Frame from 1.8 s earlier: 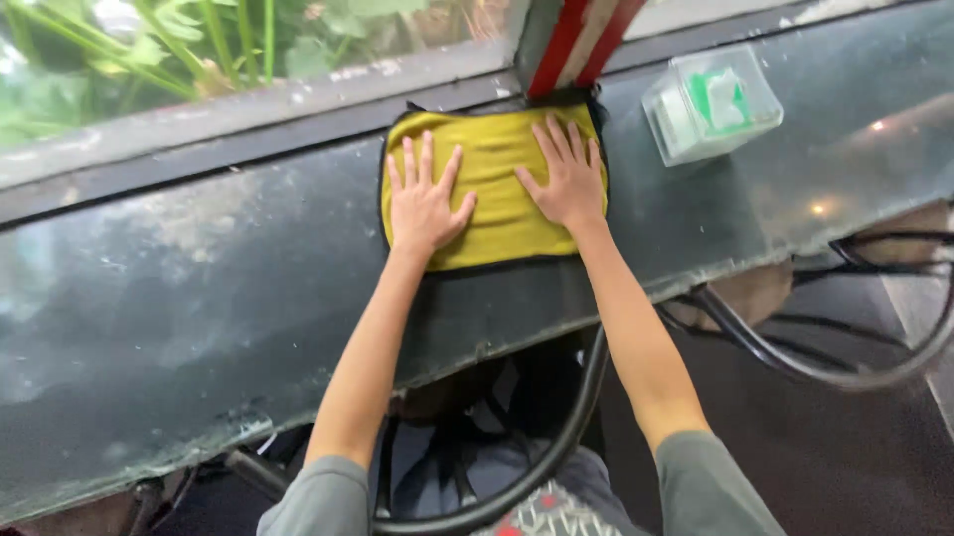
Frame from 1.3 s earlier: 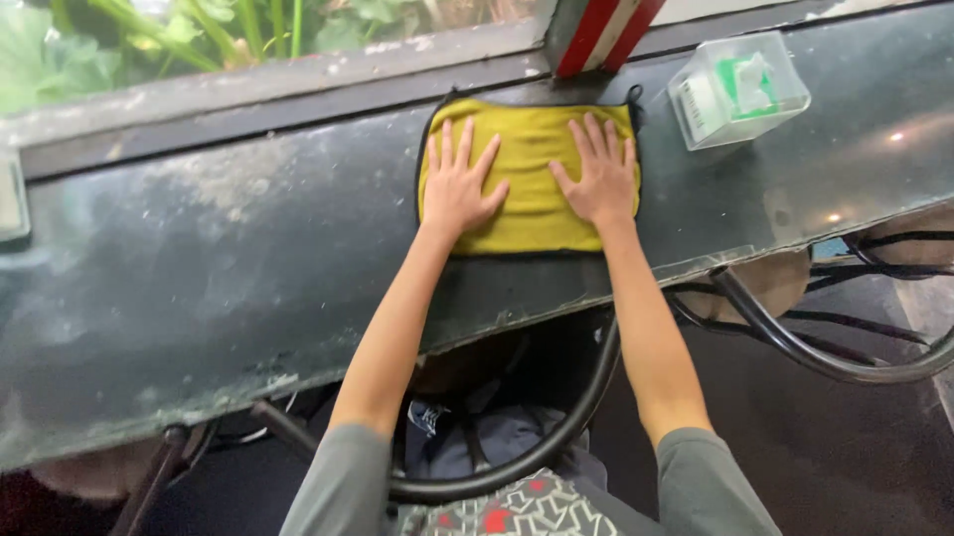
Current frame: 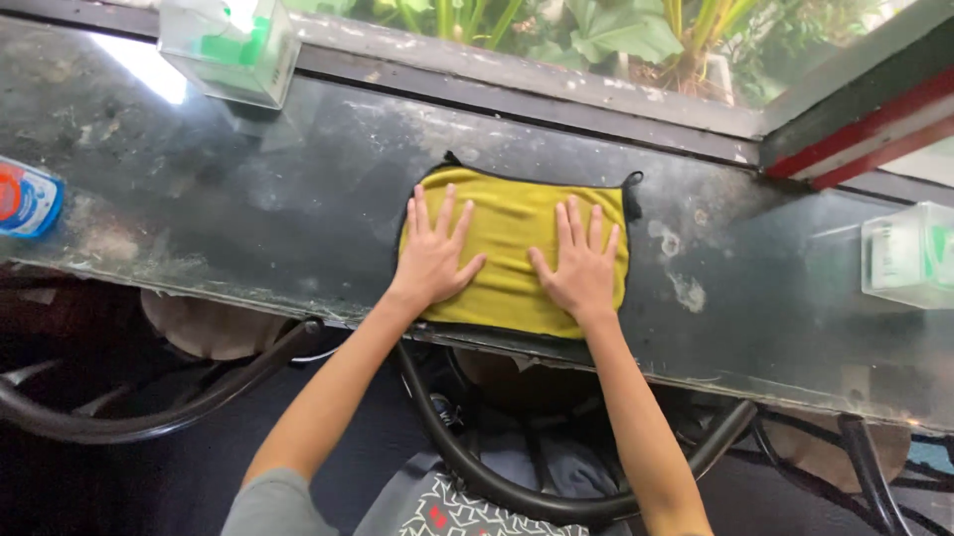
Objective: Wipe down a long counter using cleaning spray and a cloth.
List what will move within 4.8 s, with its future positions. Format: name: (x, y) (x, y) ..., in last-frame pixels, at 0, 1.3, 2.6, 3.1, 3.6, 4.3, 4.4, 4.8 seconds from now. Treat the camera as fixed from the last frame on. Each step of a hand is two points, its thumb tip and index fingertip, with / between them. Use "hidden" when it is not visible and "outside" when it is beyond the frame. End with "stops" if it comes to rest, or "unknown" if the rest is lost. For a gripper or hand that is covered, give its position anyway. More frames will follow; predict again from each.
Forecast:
yellow cloth with black trim: (513, 250) (463, 217) (618, 266) (647, 261) (690, 248) (617, 268) (610, 264) (575, 255)
left hand: (488, 253)/(477, 199) (448, 230)/(429, 176) (597, 275)/(595, 221) (628, 268)/(633, 214) (669, 254)/(679, 203) (601, 273)/(606, 220) (589, 268)/(593, 216) (558, 256)/(558, 207)
right hand: (533, 246)/(561, 198) (479, 218)/(500, 174) (632, 273)/(663, 236) (663, 256)/(698, 225) (709, 242)/(750, 217) (629, 261)/(674, 223) (620, 263)/(665, 225) (580, 257)/(626, 214)

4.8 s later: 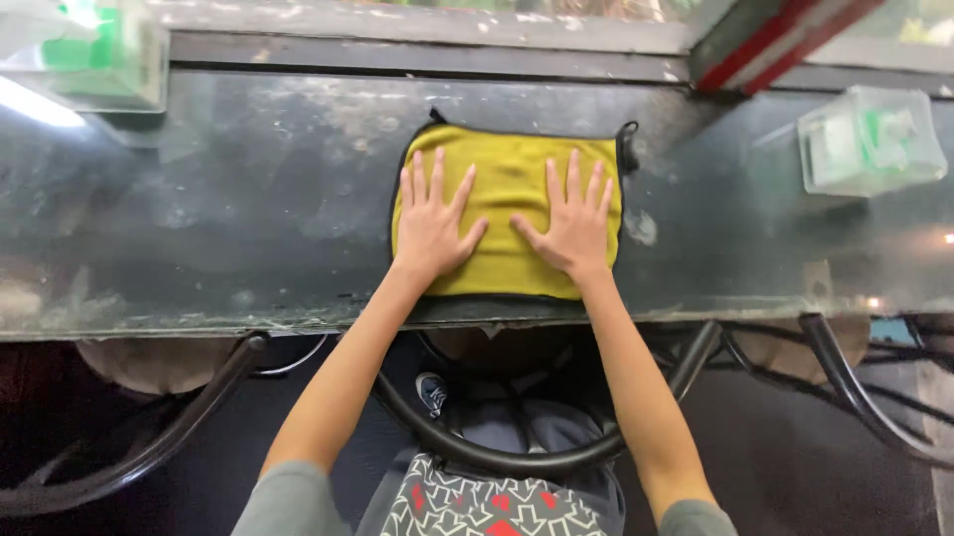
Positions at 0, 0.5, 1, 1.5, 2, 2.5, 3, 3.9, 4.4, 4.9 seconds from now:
yellow cloth with black trim: (507, 213) (436, 235) (370, 215) (386, 211) (425, 219) (470, 228) (506, 215) (591, 217) (637, 210) (631, 208)
left hand: (489, 218)/(477, 166) (415, 241)/(386, 191) (348, 233)/(310, 184) (362, 223)/(326, 175) (407, 238)/(374, 182) (449, 244)/(425, 184) (488, 234)/(465, 175) (573, 234)/(563, 167) (613, 231)/(611, 167) (611, 221)/(606, 159)
right hand: (511, 213)/(549, 157) (446, 236)/(466, 166) (368, 212)/(386, 143) (384, 214)/(401, 151) (429, 219)/(450, 158) (478, 222)/(502, 171) (517, 207)/(541, 159) (608, 209)/(633, 170) (655, 200)/(684, 164) (646, 208)/(679, 169)

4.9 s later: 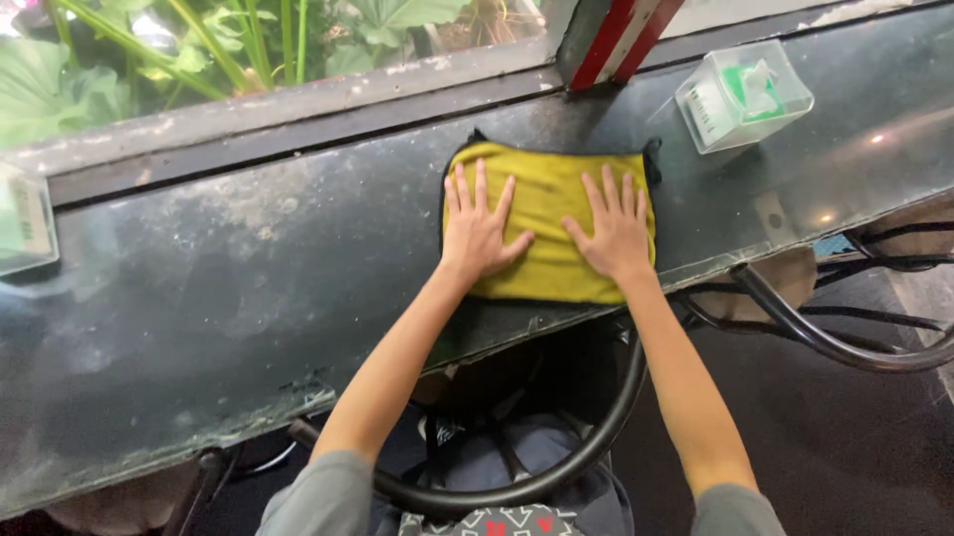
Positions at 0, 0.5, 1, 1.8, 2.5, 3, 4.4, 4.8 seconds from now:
yellow cloth with black trim: (549, 223) (481, 237) (364, 261) (205, 368) (226, 316) (332, 292) (530, 273) (577, 260)
left hand: (532, 241)/(512, 181) (460, 263)/(439, 205) (340, 292)/(307, 240) (189, 394)/(118, 355) (233, 328)/(172, 284) (331, 308)/(287, 258) (528, 283)/(508, 226) (574, 273)/(556, 214)
right hand: (563, 220)/(585, 175) (493, 235)/(516, 181) (374, 257)/(388, 193) (220, 368)/(196, 296) (242, 322)/(226, 255) (343, 292)/(339, 234) (547, 265)/(566, 216) (593, 246)/(613, 201)

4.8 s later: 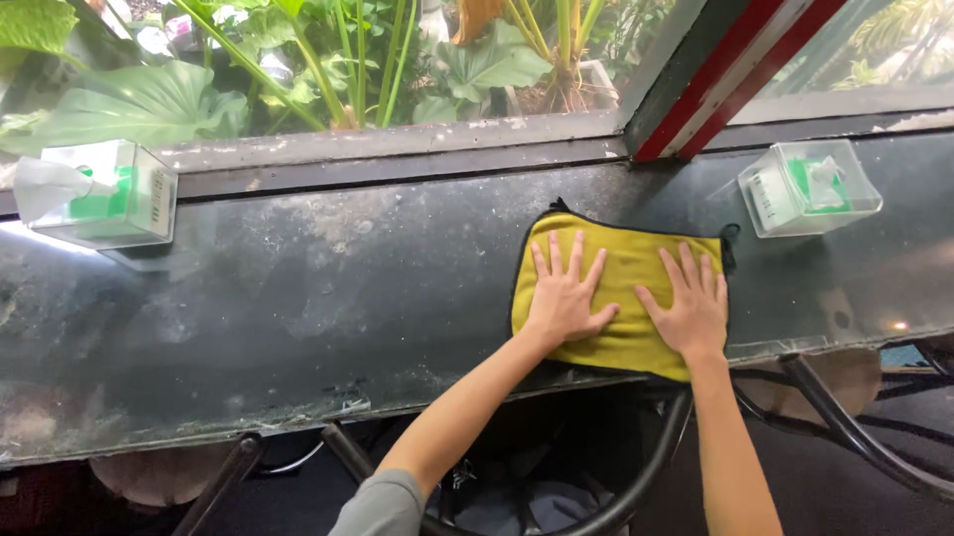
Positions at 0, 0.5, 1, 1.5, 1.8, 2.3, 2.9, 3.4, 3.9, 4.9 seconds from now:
yellow cloth with black trim: (620, 296) (609, 278) (537, 279) (464, 297) (404, 295) (310, 304) (281, 335) (332, 335) (416, 317) (564, 274)
left hand: (615, 308)/(604, 250) (601, 283)/(593, 229) (529, 285)/(513, 232) (454, 307)/(432, 259) (393, 307)/(369, 261) (302, 316)/(271, 272) (271, 343)/(228, 301) (323, 339)/(290, 290) (406, 330)/(378, 277) (555, 285)/(539, 229)
right hand: (637, 285)/(662, 245) (625, 269)/(655, 226) (549, 275)/(575, 228) (474, 291)/(493, 236) (413, 288)/(430, 233) (318, 296)/(332, 235) (293, 326)/(287, 270) (345, 321)/(350, 267) (435, 303)/(442, 253) (588, 266)/(604, 226)

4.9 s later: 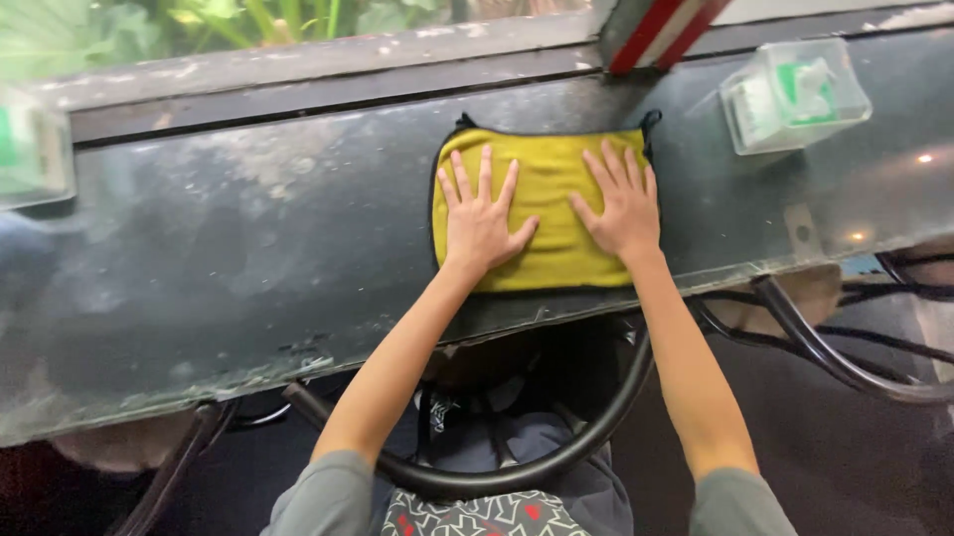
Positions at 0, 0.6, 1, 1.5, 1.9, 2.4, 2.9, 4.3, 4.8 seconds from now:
yellow cloth with black trim: (544, 210) (605, 179) (585, 191) (533, 201) (491, 214) (412, 234) (317, 266) (317, 263) (427, 250)
left hand: (535, 223)/(515, 163) (598, 191)/(582, 133) (576, 206)/(565, 148) (523, 213)/(503, 161) (477, 231)/(454, 179) (395, 242)/(366, 194) (294, 270)/(259, 235) (305, 262)/(265, 221) (419, 253)/(386, 205)
right hand: (568, 200)/(583, 155) (632, 167)/(648, 128) (612, 173)/(626, 133) (554, 184)/(568, 143) (513, 202)/(522, 155) (433, 224)/(438, 173) (319, 273)/(326, 198) (317, 268)/(321, 203) (431, 255)/(441, 190)

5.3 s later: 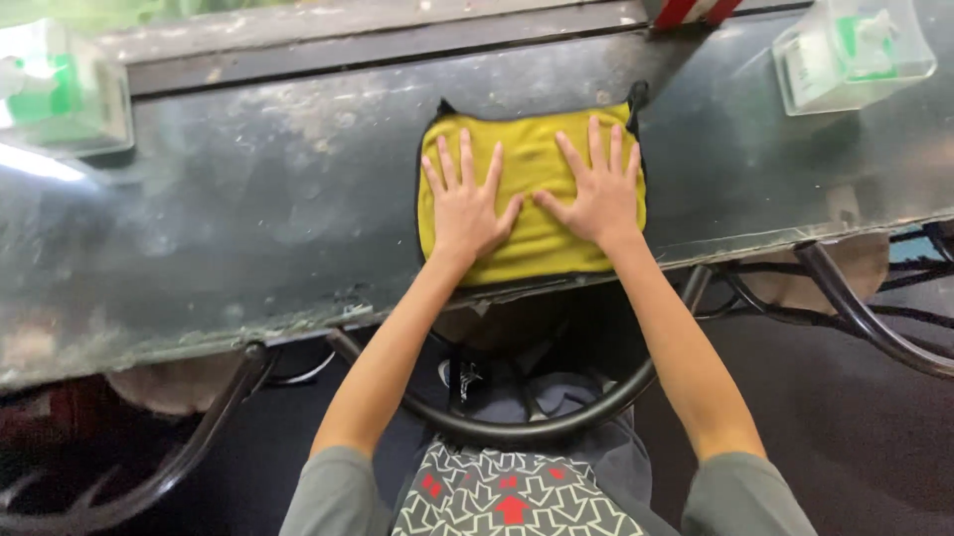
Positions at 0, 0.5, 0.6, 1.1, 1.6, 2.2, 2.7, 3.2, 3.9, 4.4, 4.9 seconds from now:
yellow cloth with black trim: (531, 197) (618, 186) (627, 182) (629, 167) (590, 165) (482, 173) (374, 199) (310, 259) (308, 231) (383, 209) (473, 196)
left hand: (522, 196)/(501, 143) (612, 193)/(599, 135) (623, 187)/(613, 128) (624, 171)/(613, 114) (583, 163)/(567, 111) (471, 172)/(449, 122) (358, 200)/(329, 153) (292, 253)/(257, 210) (290, 229)/(253, 189) (367, 212)/(336, 167) (462, 203)/(438, 153)
right hand: (533, 194)/(558, 133) (624, 182)/(653, 129) (632, 176)/(662, 126) (632, 166)/(669, 115) (595, 155)/(623, 102) (483, 173)/(506, 114) (378, 197)/(391, 133) (312, 259)/(316, 190) (311, 226)/(310, 164) (391, 199)/(396, 144) (484, 184)/(494, 131)

